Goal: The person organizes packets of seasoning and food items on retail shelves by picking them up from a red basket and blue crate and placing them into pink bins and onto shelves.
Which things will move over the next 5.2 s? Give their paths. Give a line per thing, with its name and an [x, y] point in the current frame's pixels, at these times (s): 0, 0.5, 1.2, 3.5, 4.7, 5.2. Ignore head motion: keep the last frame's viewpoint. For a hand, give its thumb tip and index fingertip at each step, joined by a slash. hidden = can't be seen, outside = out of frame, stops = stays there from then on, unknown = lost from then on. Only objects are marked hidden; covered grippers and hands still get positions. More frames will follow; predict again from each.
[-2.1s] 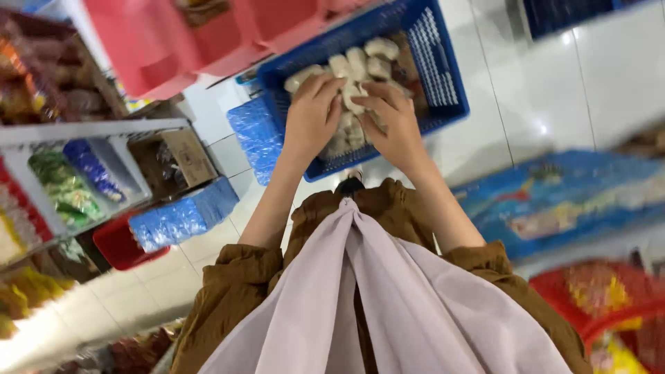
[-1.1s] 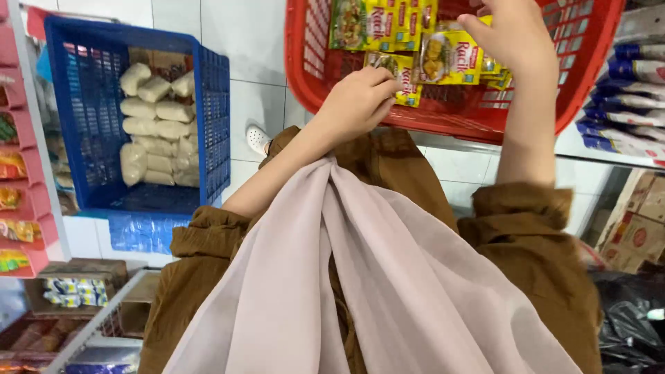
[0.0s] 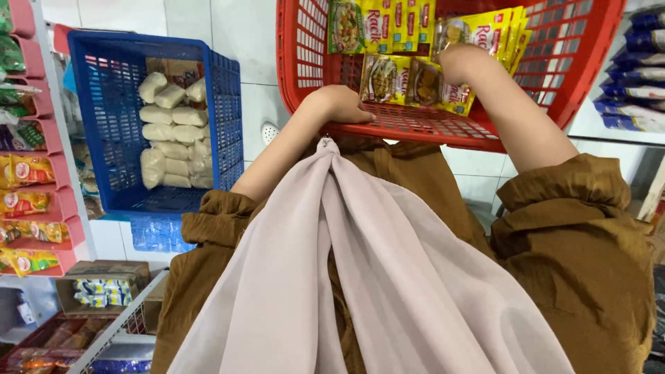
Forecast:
yellow Racik seasoning packet: [473, 34] [362, 101] [187, 217] hidden hidden hidden
left hand: [373, 122]/[355, 119] [366, 109]/[371, 67] [179, 247]/[188, 218] outside [311, 134]/[317, 117] [385, 96]/[391, 80]
right hand: [453, 76]/[453, 72] [360, 108]/[352, 100] [182, 239]/[154, 211] outside [414, 97]/[411, 84] [487, 35]/[487, 22]

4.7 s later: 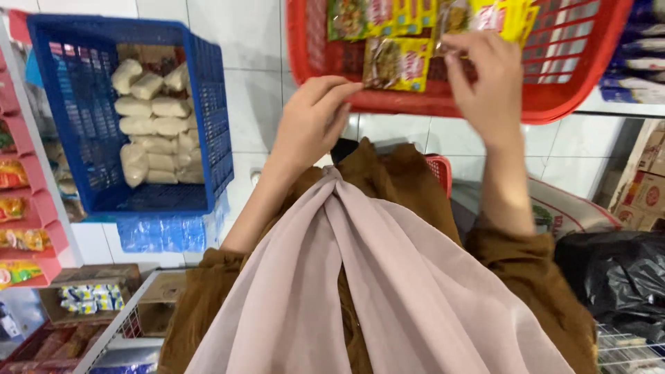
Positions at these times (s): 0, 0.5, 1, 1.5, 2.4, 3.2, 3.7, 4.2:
yellow Racik seasoning packet: [484, 18] [484, 18] [495, 40] [225, 119] [83, 288] hidden hidden hidden
left hand: [344, 105]/[353, 85] [414, 63]/[420, 45] [420, 74]/outside [224, 146]/[244, 118] [135, 289]/[120, 279] outside outside outside
right hand: [449, 62]/[447, 47] [493, 3]/outside [462, 35]/[456, 19] [250, 203]/[204, 176] [114, 274]/[81, 267] unknown

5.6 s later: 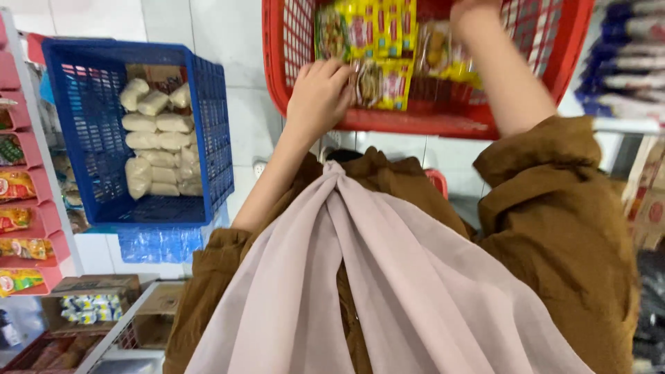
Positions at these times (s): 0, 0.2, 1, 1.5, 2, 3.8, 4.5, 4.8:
yellow Racik seasoning packet: [447, 52] [447, 52] [236, 83] [163, 237] [185, 274] hidden hidden hidden
left hand: [347, 87]/[351, 69] [341, 84]/[344, 69] [250, 125]/[262, 102] [157, 283]/[157, 248] [187, 302]/[180, 286] outside [122, 258]/[107, 250] [189, 224]/[182, 210]
right hand: [460, 25]/[459, 13] [466, 25]/[466, 11] [239, 189]/[215, 172] [196, 303]/[145, 304] [190, 286]/[169, 276] outside [116, 242]/[97, 240] [192, 206]/[174, 198]

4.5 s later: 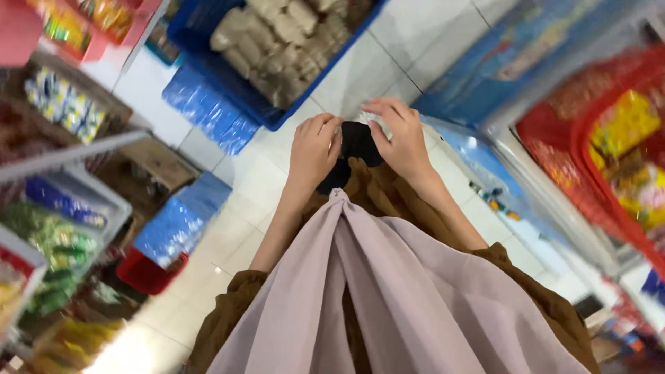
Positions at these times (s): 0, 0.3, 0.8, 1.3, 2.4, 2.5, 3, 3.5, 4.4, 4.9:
yellow Racik seasoning packet: [642, 192] [642, 192] [642, 192] [604, 180] [658, 199] [591, 214] [417, 232] [337, 219] [169, 1] outside
left hand: [338, 136]/[340, 120] [463, 167]/[480, 153] [662, 210]/outside outside [548, 187]/[561, 163] [510, 202]/[526, 173] [389, 217]/[401, 192] [331, 232]/[334, 207] [218, 52]/[181, 34] outside
right hand: [372, 124]/[365, 109] [507, 161]/[514, 146] outside [631, 177]/[637, 170] outside [639, 246]/outside [468, 231]/[463, 219] [352, 218]/[337, 178] [234, 22]/outside unknown

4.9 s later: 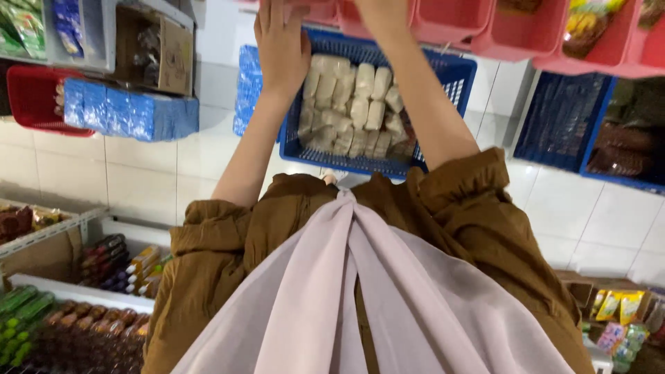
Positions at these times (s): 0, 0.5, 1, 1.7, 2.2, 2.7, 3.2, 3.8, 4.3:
yellow Racik seasoning packet: [321, 65] outside outside hidden hidden hidden hidden hidden hidden
yellow Racik seasoning packet: outside outside outside outside outside outside outside [361, 352] [307, 285]
left hand: [302, 34]/[302, 8] [304, 47]/[310, 22] [353, 196]/[363, 181] outside outside outside outside [341, 359]/[361, 355] [283, 288]/[307, 278]

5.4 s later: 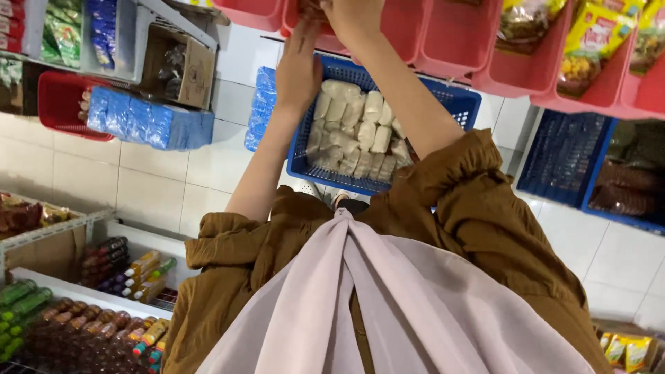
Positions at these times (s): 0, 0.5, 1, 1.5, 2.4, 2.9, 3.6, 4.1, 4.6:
yellow Racik seasoning packet: outside outside outside outside outside outside outside outside [346, 329]
left hand: [312, 60]/[314, 22] [316, 52]/[319, 35] [320, 95]/[324, 62] [364, 233]/[389, 215] outside outside outside outside [319, 314]/[350, 317]

